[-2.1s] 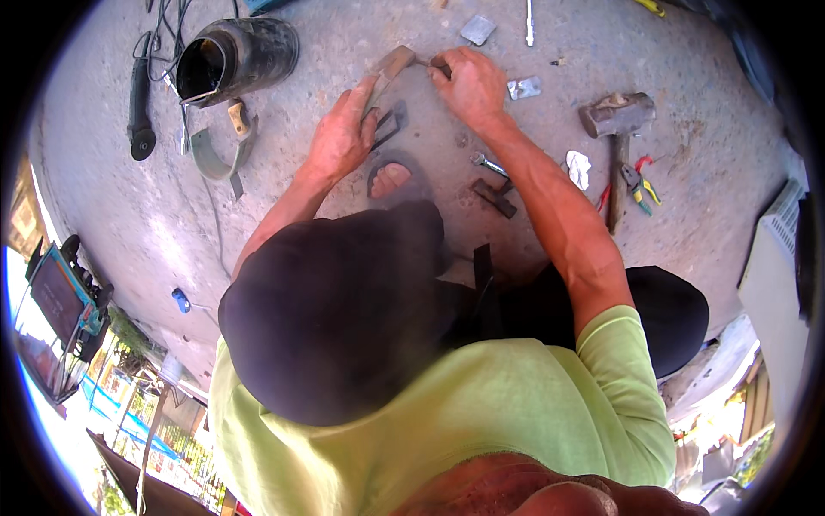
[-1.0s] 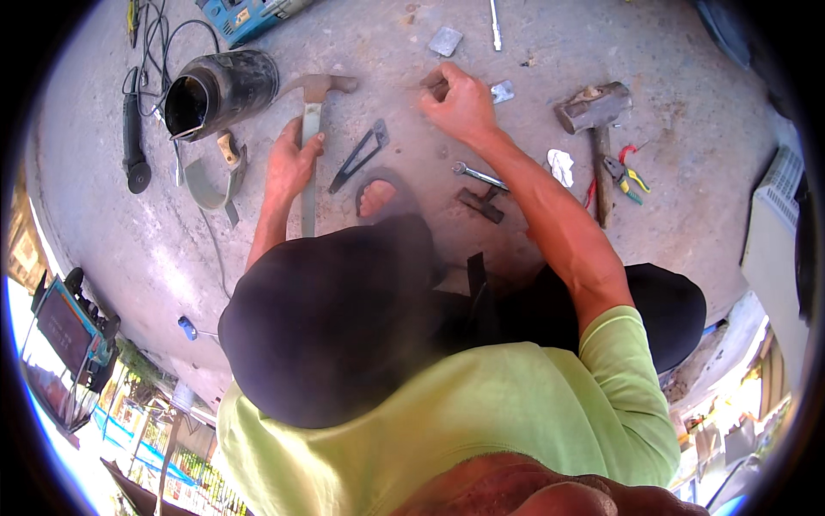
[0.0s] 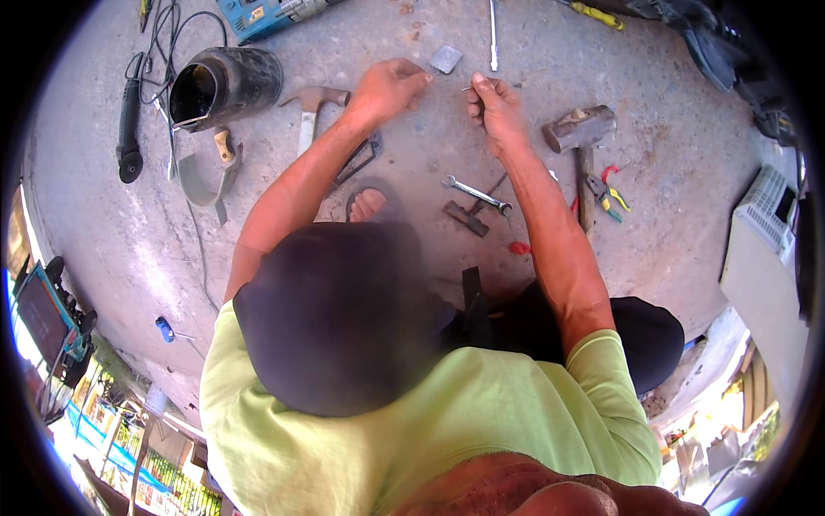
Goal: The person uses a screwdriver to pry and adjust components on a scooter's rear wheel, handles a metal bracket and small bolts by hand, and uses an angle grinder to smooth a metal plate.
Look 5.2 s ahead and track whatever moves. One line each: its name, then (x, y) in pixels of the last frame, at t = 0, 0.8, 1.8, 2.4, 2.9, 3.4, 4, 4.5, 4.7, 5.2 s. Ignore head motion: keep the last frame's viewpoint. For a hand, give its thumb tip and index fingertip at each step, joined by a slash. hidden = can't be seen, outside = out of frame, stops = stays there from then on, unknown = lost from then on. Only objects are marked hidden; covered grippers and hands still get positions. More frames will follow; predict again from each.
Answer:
yellow and green handled pliers: (605, 195) (605, 195) (609, 199) (524, 151) (514, 139) (501, 92) (491, 97) (485, 95) stops
thin metal nail: (468, 88) (470, 84) (468, 93) (480, 93) (469, 94) (462, 53) (450, 62) (445, 63) stops
left hand: (431, 79)/(424, 86) (463, 82)/(462, 82) (453, 98)/(453, 100) (467, 102)/(464, 102) (459, 97)/(457, 101) (436, 60)/(425, 73) (435, 63)/(426, 71) (434, 63)/(425, 70) (411, 67)/(404, 71) (308, 166)/(289, 156)
right hand: (470, 83)/(469, 86) (485, 90)/(480, 74) (604, 232)/(598, 217) (539, 193)/(527, 144) (527, 182)/(524, 148) (509, 131)/(526, 106) (502, 133)/(524, 104) (504, 136)/(520, 102) (509, 132)/(520, 102) (515, 122)/(520, 99)

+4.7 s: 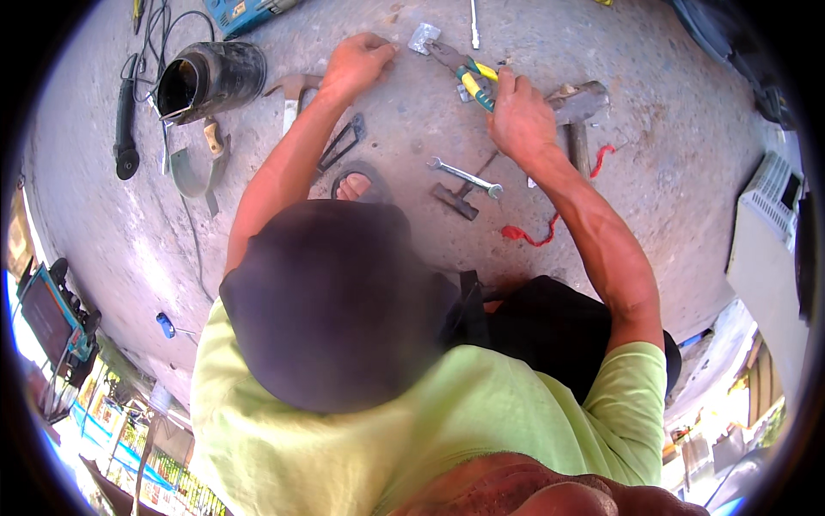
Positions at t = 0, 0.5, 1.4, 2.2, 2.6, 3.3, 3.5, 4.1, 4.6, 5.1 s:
claw hammer with pale handle: (291, 114) (292, 122) (389, 85) (382, 74) (393, 83) (311, 105) (304, 106) (318, 97) (290, 117) (265, 181)
yellow and green handled pliers: (468, 72) (468, 71) (462, 68) (465, 70) (460, 71) (460, 89) (449, 89) (439, 93) (428, 95) (430, 94)
thin metal nail: (425, 45) (424, 43) hidden (423, 41) (420, 40) (414, 39) (401, 44) (400, 49) (383, 51) (386, 47)
left hand: (391, 50)/(385, 55) (295, 155)/(276, 147) (369, 116)/(358, 92) (360, 103)/(347, 84) (360, 111)/(349, 94) (325, 138)/(325, 136) (323, 140)/(321, 136) (330, 133)/(321, 125) (308, 111)/(293, 96) (356, 83)/(356, 86)
right hand: (496, 110)/(506, 79) (502, 100)/(505, 77) (494, 95)/(499, 77) (498, 93)/(502, 77) (497, 94)/(501, 79) (463, 121)/(449, 118) (446, 119)/(443, 120) (426, 113)/(426, 122) (424, 133)/(422, 131) (426, 135)/(416, 130)

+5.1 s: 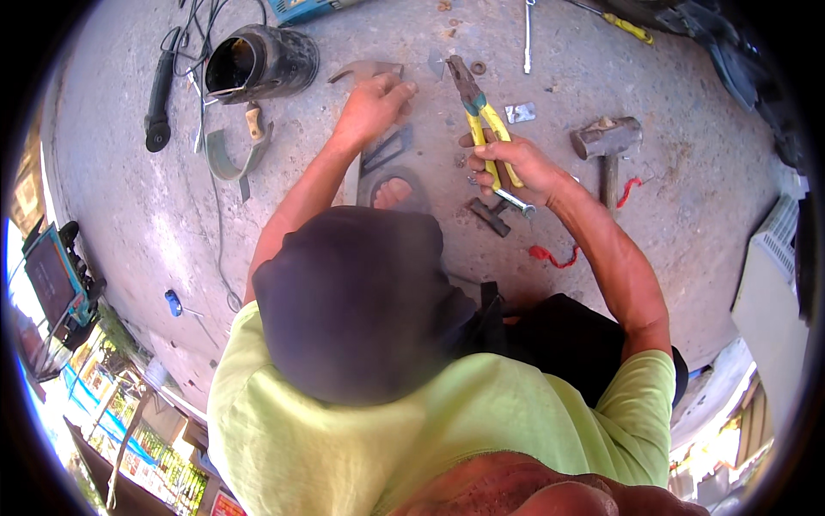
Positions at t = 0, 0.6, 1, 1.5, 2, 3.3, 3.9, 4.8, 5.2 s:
yellow and green handled pliers: (480, 111) (481, 117) (484, 117) (484, 119) (471, 126) (475, 136) stops
small square metal plate: hidden (423, 62) (420, 66) (409, 71) (453, 96) (477, 85) (485, 75) (459, 31) (473, 25)
left hand: (410, 91)/(408, 93) (430, 79)/(413, 46) (415, 68)/(430, 56) (409, 74)/(407, 69) (448, 85)/(442, 92) (453, 83)/(455, 90) (365, 121)/(369, 126) (213, 46)/(205, 42) (184, 117)/(190, 117)
right hand: (476, 151)/(463, 145) (481, 150)/(465, 147) (479, 155)/(474, 146) (497, 157)/(512, 136) (476, 134)/(479, 94) (494, 91)/(478, 94) (495, 79)/(489, 83) (463, 31)/(464, 31) (476, 26)/(473, 26)

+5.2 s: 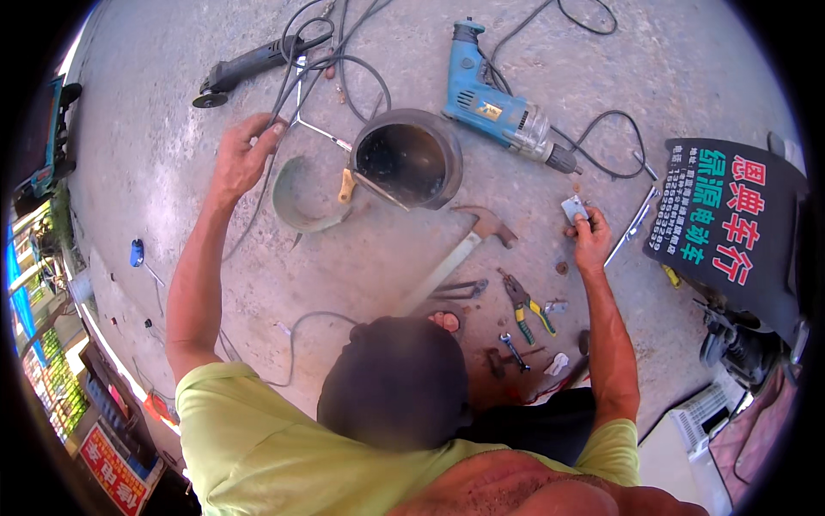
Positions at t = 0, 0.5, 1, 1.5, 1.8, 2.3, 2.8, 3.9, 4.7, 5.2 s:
small square metal plate: (574, 209) (569, 216) (562, 219) (564, 208) (571, 218) (594, 262) (606, 269) (600, 276) (606, 279) (609, 286)
black angle grinder: (245, 67) (247, 72) (240, 76) (214, 95) (218, 253) (470, 302) (513, 350) stops
left hand: (280, 128)/(281, 127) (241, 73)/(246, 94) (261, 50)/(262, 69) (203, 78)/(215, 80) (225, 268)/(211, 226) (424, 332)/(428, 268) (474, 352)/(497, 311) (524, 61)/(496, 35) (346, 64)/(334, 51) (470, 275)/(477, 244)
right hand: (577, 216)/(574, 212) (573, 221)/(571, 219) (567, 224)/(565, 220) (566, 213)/(563, 208) (572, 223)/(568, 218) (595, 263)/(592, 261) (607, 273)/(605, 268) (601, 282)/(604, 274) (608, 283)/(613, 275) (625, 279)/(609, 261)

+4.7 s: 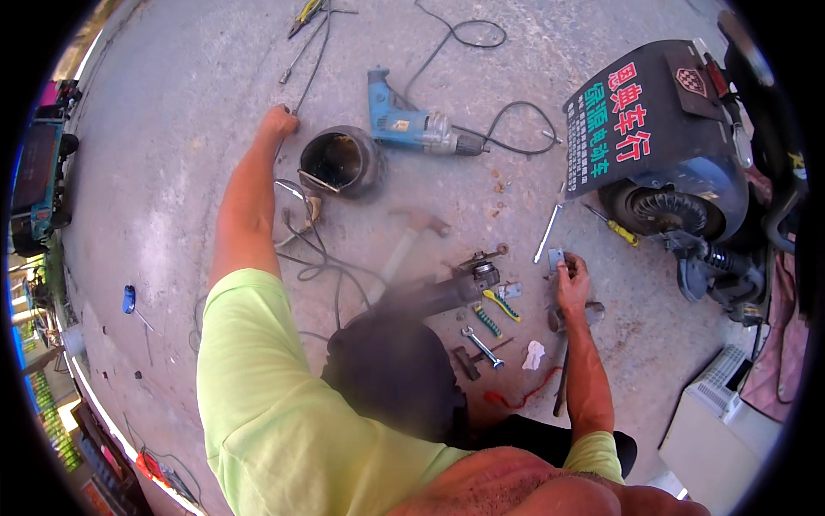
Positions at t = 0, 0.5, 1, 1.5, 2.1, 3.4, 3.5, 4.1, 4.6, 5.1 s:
black angle grinder: (441, 293) (441, 293) (441, 293) (441, 293) (441, 293) (441, 293) (441, 293) (441, 293) (441, 293) (459, 291)
yellow extension socket with cord: hidden hidden (427, 48) (468, 146) (434, 235) (437, 307) (441, 326) (498, 332) (535, 319) (570, 295)
black plug of drill cord: outside outside outside (489, 126) (473, 223) (514, 184) (519, 176) hidden hidden hidden
left hand: (297, 121)/(288, 112) (358, 195)/(364, 178) (449, 143)/(465, 166) (436, 183)/(450, 174) (379, 300)/(403, 283) (423, 327)/(440, 278) (420, 344)/(440, 292) (464, 338)/(485, 297) (500, 319)/(519, 279) (425, 313)/(430, 273)
right hand: (560, 262)/(564, 254) (556, 231)/(539, 225) (471, 295)/(459, 276) (486, 332)/(469, 274) (453, 235)/(460, 223) (509, 177)/(494, 183) (530, 163)/(520, 170) (522, 290)/(526, 278) (525, 317)/(518, 297) (556, 285)/(557, 273)

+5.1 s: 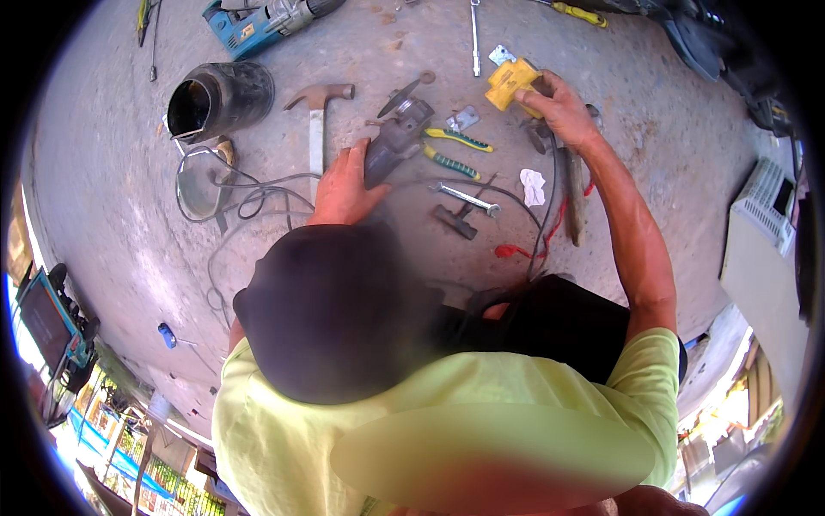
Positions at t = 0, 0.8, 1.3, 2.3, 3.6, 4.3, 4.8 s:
black angle grinder: (389, 144) (264, 210) (275, 207) (279, 220) stops
yellow extension socket with cord: (513, 85) (518, 77) (497, 75) (430, 151) (466, 147) (458, 167) (451, 196)
left hand: (381, 185)/(365, 141) (286, 235)/(253, 222) (300, 228)/(267, 217) (254, 356)/(239, 357) (226, 336)/(231, 329) (314, 314)/(316, 289) (413, 224)/(405, 209)
right hand: (519, 92)/(519, 81) (525, 88)/(523, 67) (509, 83)/(501, 69) (444, 155)/(436, 142) (481, 161)/(458, 123) (479, 182)/(456, 148) (470, 208)/(444, 176)

